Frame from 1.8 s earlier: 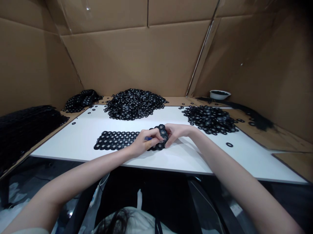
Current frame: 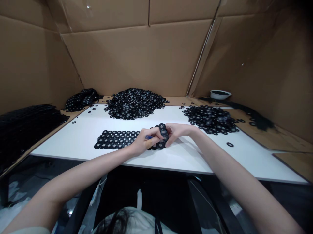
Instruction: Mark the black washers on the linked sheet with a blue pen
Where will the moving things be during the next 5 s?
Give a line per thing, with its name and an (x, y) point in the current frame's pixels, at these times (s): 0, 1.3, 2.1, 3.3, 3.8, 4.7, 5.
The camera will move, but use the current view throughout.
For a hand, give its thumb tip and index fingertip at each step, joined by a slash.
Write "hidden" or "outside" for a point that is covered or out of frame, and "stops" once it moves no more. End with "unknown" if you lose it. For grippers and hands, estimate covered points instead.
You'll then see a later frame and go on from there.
left hand: (162, 138)/(162, 142) (161, 138)/(162, 141) (163, 140)/(163, 143) (160, 140)/(160, 142) (160, 140)/(160, 141) (156, 138)/(156, 139) (156, 140)/(156, 141)

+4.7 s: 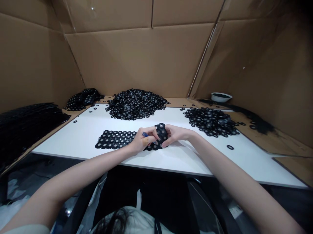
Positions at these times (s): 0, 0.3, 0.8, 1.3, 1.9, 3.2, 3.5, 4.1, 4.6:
left hand: (156, 139)/(157, 140) (157, 141)/(157, 142) (156, 144)/(159, 146) (158, 141)/(157, 141) (158, 140)/(157, 140) (156, 135)/(156, 136) (157, 139)/(159, 140) (155, 133)/(155, 134) (155, 132)/(155, 134)
right hand: (164, 148)/(161, 140) (165, 149)/(161, 140) (164, 150)/(163, 143) (165, 149)/(161, 140) (165, 149)/(160, 140) (163, 143)/(158, 133) (163, 145)/(160, 136) (161, 142)/(160, 136) (161, 141)/(157, 137)

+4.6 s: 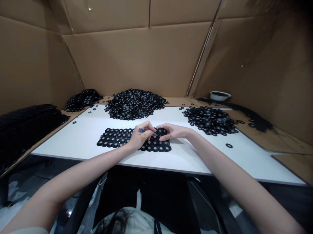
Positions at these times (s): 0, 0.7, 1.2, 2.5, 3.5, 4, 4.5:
right hand: (160, 141)/(156, 136) (159, 132)/(160, 133) (160, 134)/(161, 134) (156, 137)/(155, 131) (158, 143)/(153, 132) (159, 142)/(152, 130) (157, 142)/(152, 132)

